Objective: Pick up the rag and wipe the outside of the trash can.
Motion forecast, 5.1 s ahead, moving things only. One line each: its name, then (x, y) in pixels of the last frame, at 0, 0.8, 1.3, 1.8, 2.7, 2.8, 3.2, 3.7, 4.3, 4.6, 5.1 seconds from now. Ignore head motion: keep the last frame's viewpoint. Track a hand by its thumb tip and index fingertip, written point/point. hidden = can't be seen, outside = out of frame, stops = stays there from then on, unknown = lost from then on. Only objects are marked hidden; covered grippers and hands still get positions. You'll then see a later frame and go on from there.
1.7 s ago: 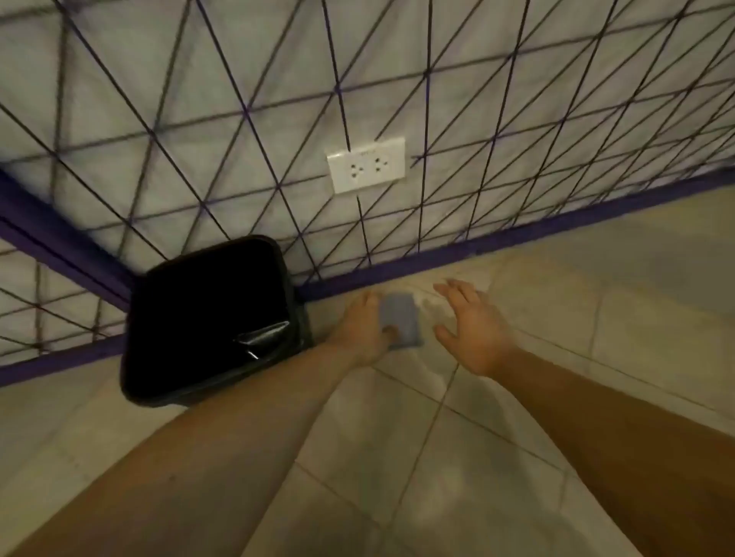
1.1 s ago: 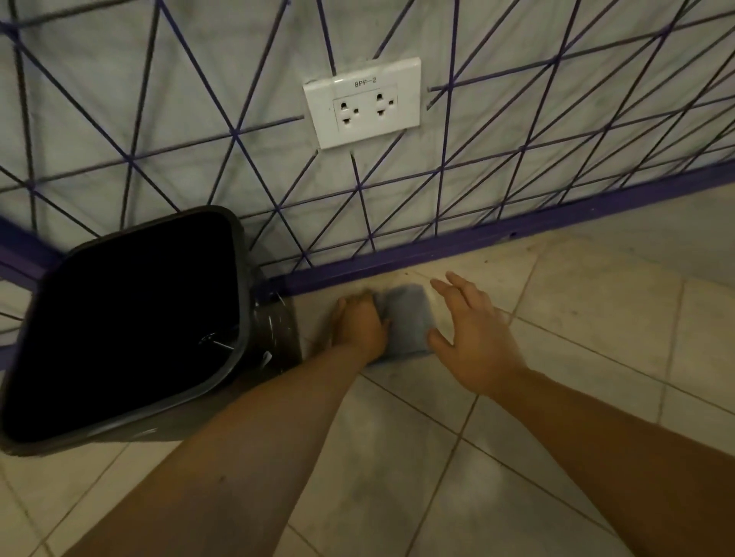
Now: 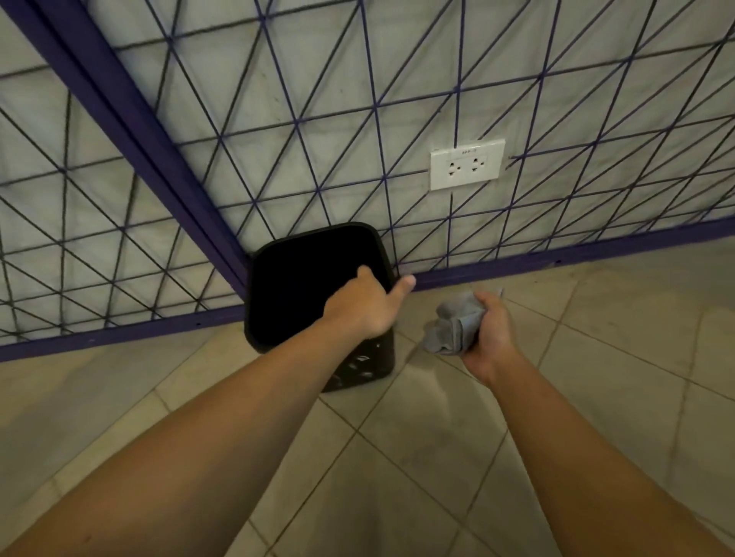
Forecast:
grey rag: (455, 324) (376, 374) (388, 357) (378, 368) (377, 368) (377, 372) (379, 365) (379, 359) (369, 366) (366, 366) (367, 379)
left hand: (409, 278)/(363, 271) (405, 315)/(377, 351) (404, 314)/(388, 348) (401, 313)/(382, 350) (398, 314)/(380, 354) (398, 312)/(379, 353) (397, 312)/(377, 352) (395, 313)/(368, 349) (392, 312)/(369, 347) (390, 313)/(367, 347) (386, 316)/(361, 349)
right hand: (471, 293)/(451, 304) (396, 357)/(379, 346) (391, 348)/(376, 339) (391, 345)/(380, 336) (387, 349)/(375, 337) (391, 352)/(374, 343) (389, 348)/(383, 332) (389, 329)/(385, 322) (383, 342)/(376, 336) (377, 343)/(377, 334) (381, 356)/(368, 352)

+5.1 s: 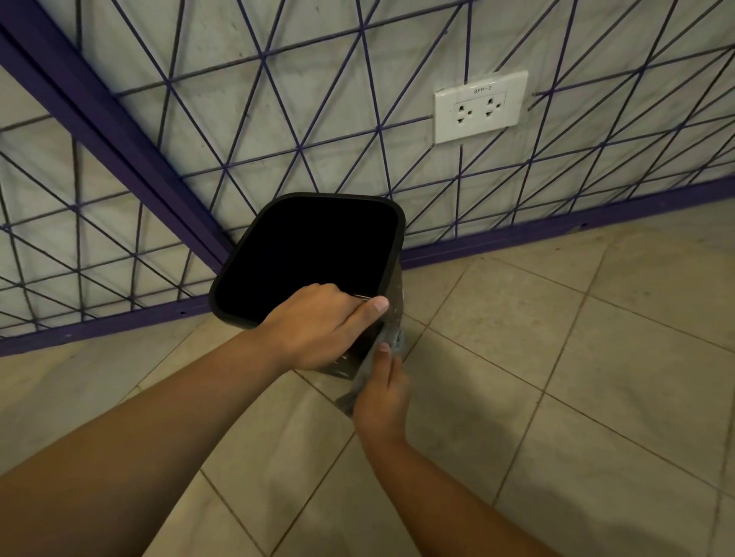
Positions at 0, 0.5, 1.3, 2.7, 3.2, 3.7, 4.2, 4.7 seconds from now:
grey rag: (367, 371) (360, 374) (362, 351) (368, 347) (414, 379) (352, 373) (360, 372) (360, 370)
left hand: (386, 297)/(357, 338) (393, 304)/(351, 328) (379, 286)/(356, 327) (382, 290)/(356, 330) (375, 314)/(365, 331) (377, 303)/(349, 338) (375, 294)/(347, 344) (374, 291)/(341, 344)
right hand: (383, 344)/(368, 339) (377, 353)/(358, 354) (368, 344)/(386, 316) (364, 348)/(382, 314) (427, 365)/(423, 377) (367, 352)/(356, 346) (375, 353)/(365, 348) (374, 353)/(365, 343)

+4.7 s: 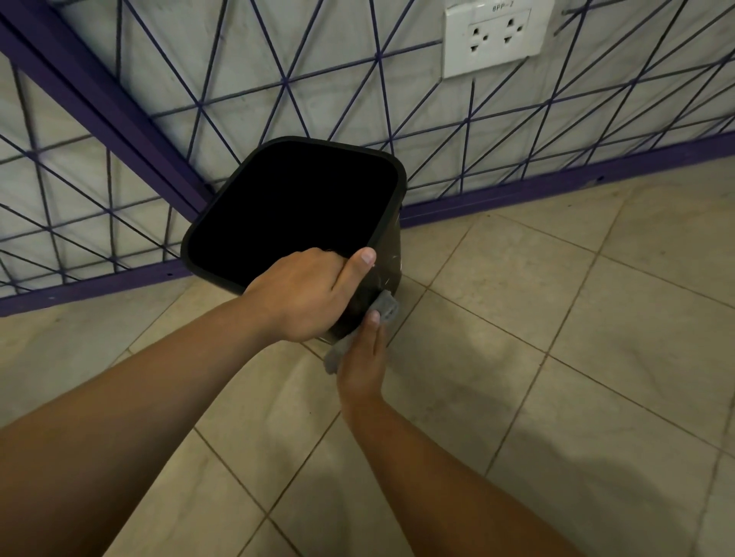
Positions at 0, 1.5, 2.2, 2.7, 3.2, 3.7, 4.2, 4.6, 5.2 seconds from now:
grey rag: (357, 333) (361, 332) (361, 334) (359, 312) (391, 228) (394, 227) (398, 222) stops
left hand: (373, 247)/(336, 306) (373, 250)/(335, 310) (373, 247)/(339, 308) (366, 237)/(337, 302) (377, 251)/(374, 265) (375, 251)/(368, 275) stops
right hand: (372, 315)/(362, 304) (374, 316)/(365, 313) (374, 314)/(365, 311) (367, 307)/(352, 282) (392, 232)/(402, 206) (387, 235)/(395, 213) (394, 225)/(398, 206) (388, 231)/(402, 207) (387, 222)/(396, 201)

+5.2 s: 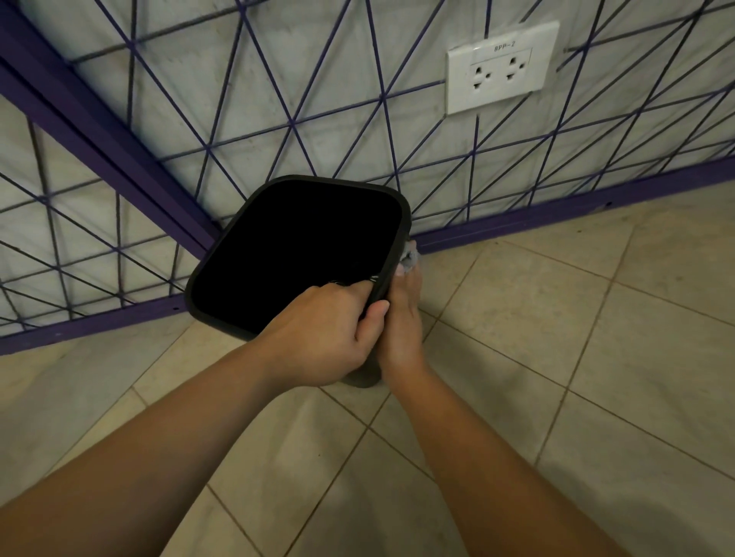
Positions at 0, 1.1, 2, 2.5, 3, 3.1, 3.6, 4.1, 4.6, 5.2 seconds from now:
grey rag: (408, 257) (408, 262) (407, 266) (409, 264) (413, 265) (417, 255) (418, 301) (408, 321) stops
left hand: (388, 302)/(374, 317) (387, 300)/(366, 326) (389, 298)/(368, 324) (385, 294)/(373, 326) (387, 295)/(363, 330) (391, 304)/(362, 332) (388, 316)/(363, 332) (388, 316)/(358, 332) (389, 317)/(358, 332) (390, 315)/(352, 336)
right hand: (396, 260)/(404, 236) (404, 267)/(404, 240) (403, 267)/(407, 238) (401, 271)/(409, 248) (409, 265)/(394, 261) (405, 263)/(406, 246) (406, 298)/(392, 294) (408, 315)/(395, 311) (411, 325)/(394, 328) (410, 318)/(390, 323)

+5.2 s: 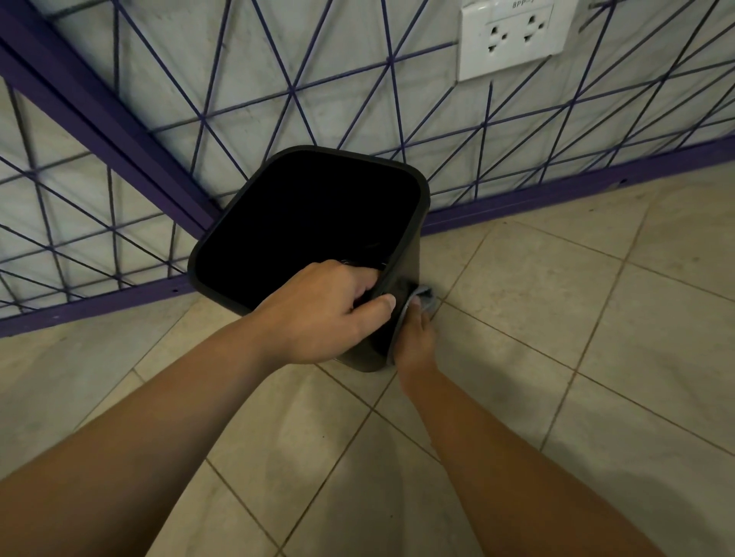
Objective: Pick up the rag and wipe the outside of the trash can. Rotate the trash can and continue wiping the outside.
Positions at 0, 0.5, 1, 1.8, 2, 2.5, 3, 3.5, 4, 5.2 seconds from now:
grey rag: (413, 307) (414, 300) (422, 263) (414, 264) (391, 320) (423, 279) (397, 349) (411, 307) (389, 309) (409, 340)
black trash can: (318, 246) (316, 245) (315, 247) (316, 248) (319, 245) (317, 250) (317, 257) (315, 261) (306, 257) (319, 257)
left hand: (398, 294)/(358, 316) (397, 292)/(360, 319) (398, 288)/(366, 315) (394, 282)/(359, 313) (394, 283)/(358, 314) (394, 288)/(351, 318) (395, 282)/(350, 313) (381, 297)/(372, 316) (383, 284)/(353, 328) (380, 321)/(338, 335)
right hand: (415, 299)/(395, 305) (405, 302)/(392, 295) (410, 269)/(397, 260) (398, 272)/(412, 250) (370, 333)/(392, 297) (424, 278)/(407, 282) (406, 329)/(397, 338) (409, 298)/(425, 295) (372, 316)/(401, 281) (427, 318)/(413, 315)

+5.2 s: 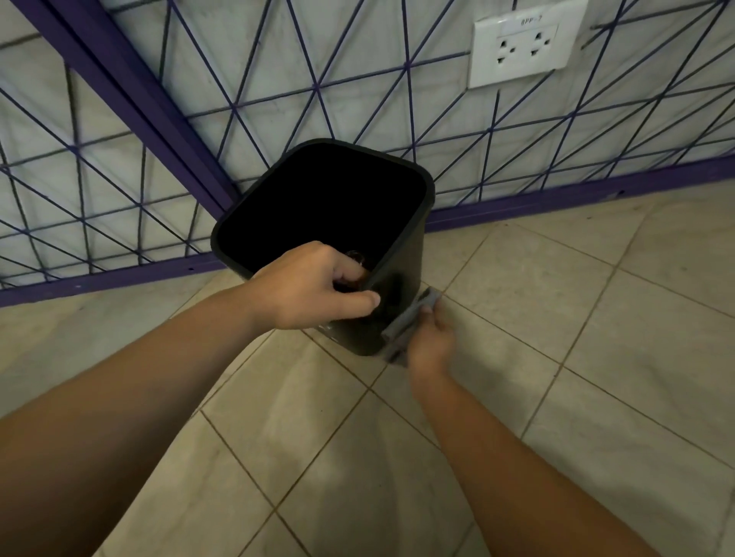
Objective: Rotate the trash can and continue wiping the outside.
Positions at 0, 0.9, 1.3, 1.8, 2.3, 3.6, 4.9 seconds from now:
grey rag: (408, 325) (448, 313) (424, 324) (378, 323) (376, 315) (387, 321) (379, 335)
black trash can: (332, 235) (320, 246) (313, 242) (314, 238) stops
left hand: (383, 294)/(344, 308) (407, 270)/(405, 264) (420, 262)/(386, 293) (410, 260)/(380, 293) (407, 239)/(379, 290) (417, 263)/(375, 292) (407, 268)/(363, 295)
right hand: (426, 306)/(413, 303) (459, 307)/(457, 292) (448, 293)/(431, 296) (400, 289)/(400, 270) (401, 283)/(408, 261) (399, 303)/(412, 275) (395, 318)/(397, 303)

